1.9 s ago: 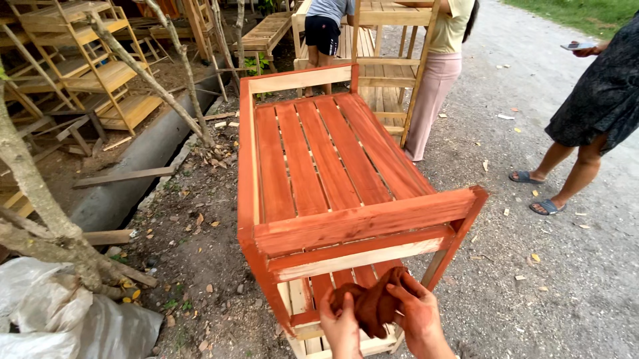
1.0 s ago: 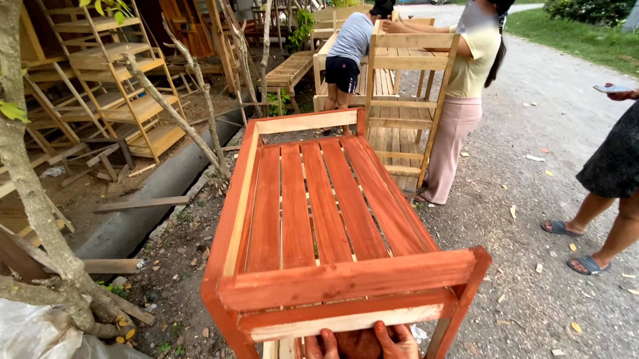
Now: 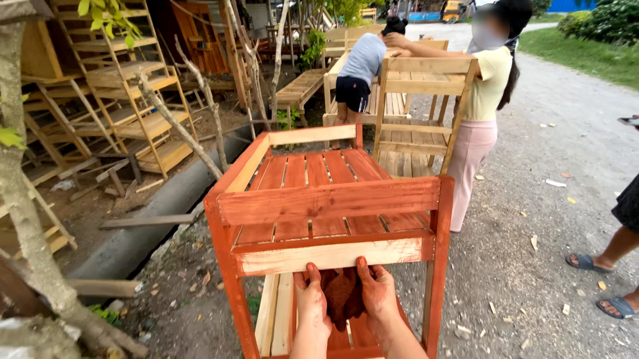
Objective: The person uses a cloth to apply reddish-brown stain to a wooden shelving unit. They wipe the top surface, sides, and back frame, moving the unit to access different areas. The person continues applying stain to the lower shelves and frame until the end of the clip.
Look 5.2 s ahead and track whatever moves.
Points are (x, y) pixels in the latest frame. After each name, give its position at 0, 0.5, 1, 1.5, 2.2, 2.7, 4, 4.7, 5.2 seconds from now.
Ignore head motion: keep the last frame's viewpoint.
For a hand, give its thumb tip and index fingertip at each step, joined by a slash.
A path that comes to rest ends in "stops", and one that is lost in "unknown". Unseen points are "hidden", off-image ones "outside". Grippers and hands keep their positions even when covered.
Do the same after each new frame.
reddish-brown staining cloth: (342, 294) (335, 254) (335, 245) (347, 179) (363, 174) (400, 159) (426, 173) (341, 173) (271, 184)
red-stained wooden shelving unit: (327, 234) (320, 212) (320, 200) (321, 188) (319, 182) (315, 182) (318, 189) (329, 187) (333, 191)
left hand: (309, 264)/(298, 259) (307, 227)/(303, 223) (309, 211)/(311, 214) (307, 194)/(307, 194) (301, 186)/(300, 185) (301, 185)/(299, 184) (301, 187)/(299, 186) (303, 192)/(295, 190) (261, 214)/(266, 198)
right hand: (363, 260)/(353, 263) (351, 221)/(343, 228) (328, 240)/(336, 228) (332, 183)/(358, 168) (358, 187)/(359, 169) (395, 159)/(412, 145) (417, 172)/(442, 158) (328, 179)/(347, 161) (263, 202)/(272, 170)

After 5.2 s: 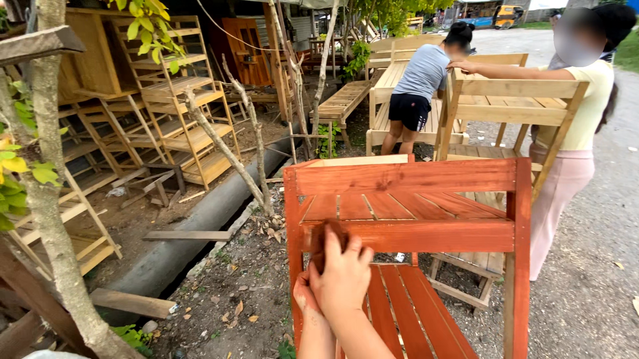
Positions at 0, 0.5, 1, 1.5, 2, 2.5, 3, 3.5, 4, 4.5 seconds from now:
reddish-brown staining cloth: (326, 243) (355, 249) (385, 242) (389, 236) (512, 246) (541, 247) (421, 243) (322, 247) (310, 254) (299, 242)
red-stained wooden shelving unit: (399, 249) (402, 245) (404, 249) (401, 246) (390, 248) (390, 254) (397, 254) (410, 252) (413, 255) (420, 255)
left hand: (309, 271)/(314, 248) (307, 269)/(312, 245) (308, 270)/(316, 246) (305, 260)/(312, 242) (311, 257)/(306, 241) (324, 261)/(320, 249) (314, 266)/(318, 248) (300, 278)/(316, 259) (296, 278)/(324, 259) (295, 277)/(313, 260)
right hand: (314, 265)/(329, 227) (353, 273)/(356, 232) (373, 261)/(391, 229) (387, 258)/(391, 217) (500, 245)/(531, 225) (519, 245)/(564, 231) (404, 252)/(431, 226) (307, 267)/(326, 226) (310, 271)/(315, 231) (294, 267)/(297, 225)

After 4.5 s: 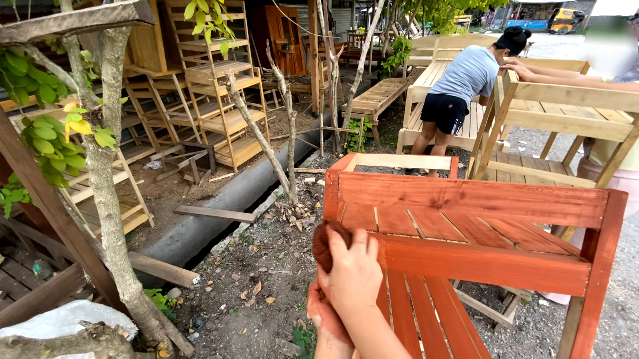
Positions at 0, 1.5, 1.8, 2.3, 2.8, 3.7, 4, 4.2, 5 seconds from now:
reddish-brown staining cloth: (329, 243) (393, 254) (467, 260) (324, 232) (363, 240) (456, 264) (502, 270) (552, 287) (468, 304)
red-stained wooden shelving unit: (454, 269) (433, 254) (419, 252) (423, 254) (420, 259) (380, 255) (369, 248) (368, 247) (383, 248)
left hand: (319, 276)/(339, 260) (340, 255)/(341, 236) (340, 253)/(335, 233) (308, 263)/(327, 240) (308, 260)/(326, 243) (383, 267)/(392, 250) (379, 262)/(386, 250) (377, 256)/(385, 248) (373, 272)/(376, 254)
right hand: (322, 267)/(329, 226) (393, 280)/(396, 233) (454, 277)/(473, 244) (320, 255)/(326, 216) (361, 265)/(367, 226) (442, 277)/(465, 250) (485, 273)/(515, 256) (527, 290)/(565, 275) (455, 299)/(490, 287)

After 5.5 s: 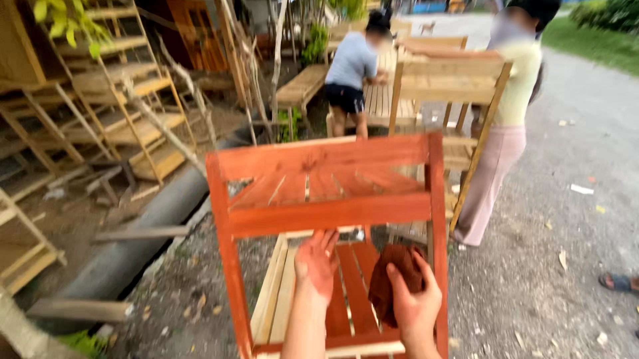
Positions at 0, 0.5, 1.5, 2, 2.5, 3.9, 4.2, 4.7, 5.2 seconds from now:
reddish-brown staining cloth: (392, 280) (360, 327) (368, 318) (375, 334) (335, 348) (433, 342) (372, 347) (393, 352) (418, 357)
red-stained wooden shelving unit: (329, 239) (338, 255) (349, 254) (347, 253) (342, 253) (325, 263) (327, 262) (329, 264) (332, 267)
left hand: (312, 236)/(326, 224) (324, 239)/(331, 223) outside/(307, 352) (292, 357)/(304, 337) (296, 342)/(306, 324) (277, 348)/(288, 332) (277, 351)/(289, 336) (274, 349)/(287, 331) (279, 349)/(293, 334)
right hand: (392, 269)/(410, 255) (352, 332)/(370, 305) (360, 326)/(377, 300) (367, 340)/(386, 316) outside/(331, 339) (416, 345)/(441, 329) (354, 357)/(374, 333) outside/(408, 337) (408, 353)/(434, 340)

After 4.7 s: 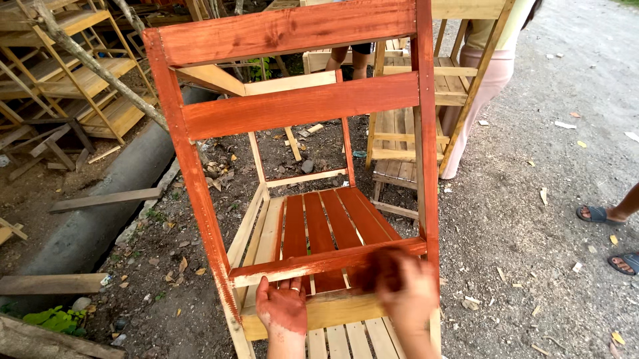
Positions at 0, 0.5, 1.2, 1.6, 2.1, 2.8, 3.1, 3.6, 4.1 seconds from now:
reddish-brown staining cloth: (381, 270) (406, 272) (389, 274) (302, 286) (366, 282) (402, 270) (352, 281) (291, 280) (291, 273)
red-stained wooden shelving unit: (315, 194) (318, 197) (322, 196) (324, 196) (325, 195) (328, 193) (331, 191) (343, 187) (344, 181)
left hand: (263, 278)/(275, 262) (268, 278)/(281, 264) (267, 275)/(278, 261) (266, 275)/(289, 265) (261, 279)/(280, 269) (269, 280)/(282, 268) (261, 290)/(275, 273) (260, 290)/(274, 278) (250, 289)/(271, 266)
right hand: (384, 278)/(396, 255) (396, 269)/(422, 255) (379, 268)/(402, 257) (292, 301)/(303, 272) (353, 279)/(379, 267) (393, 268)/(419, 255) (335, 285)/(361, 264) (292, 299)/(278, 269) (316, 289)/(303, 279)

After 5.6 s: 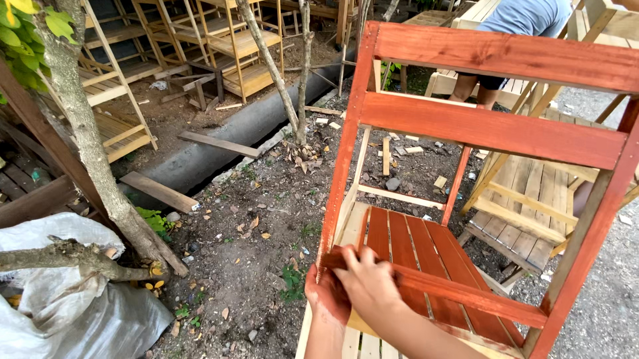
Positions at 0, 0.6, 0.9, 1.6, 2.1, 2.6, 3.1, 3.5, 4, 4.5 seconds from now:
reddish-brown staining cloth: (337, 264) (355, 270) (348, 269) (340, 263) (351, 267) (354, 266) (367, 270) (331, 258) (388, 270) (340, 266)
red-stained wooden shelving unit: (449, 211) (448, 214) (446, 212) (433, 212) (430, 211) (432, 209) (438, 210) (439, 212) (437, 214) (433, 216)
left hand: (313, 266)/(340, 252) (313, 260)/(338, 250) (313, 263)/(337, 255) (311, 256)/(325, 247) (307, 255)/(322, 247) (305, 248)/(324, 241) (307, 251)/(325, 245) (308, 250)/(327, 241) (313, 252)/(330, 244) (307, 249)/(331, 243)
right hand: (354, 283)/(347, 272) (378, 294)/(367, 278) (369, 297)/(354, 275) (361, 294)/(352, 271) (364, 289)/(355, 275) (373, 290)/(362, 275) (383, 297)/(371, 279) (346, 279)/(337, 262) (410, 303)/(391, 281) (359, 289)/(353, 275)

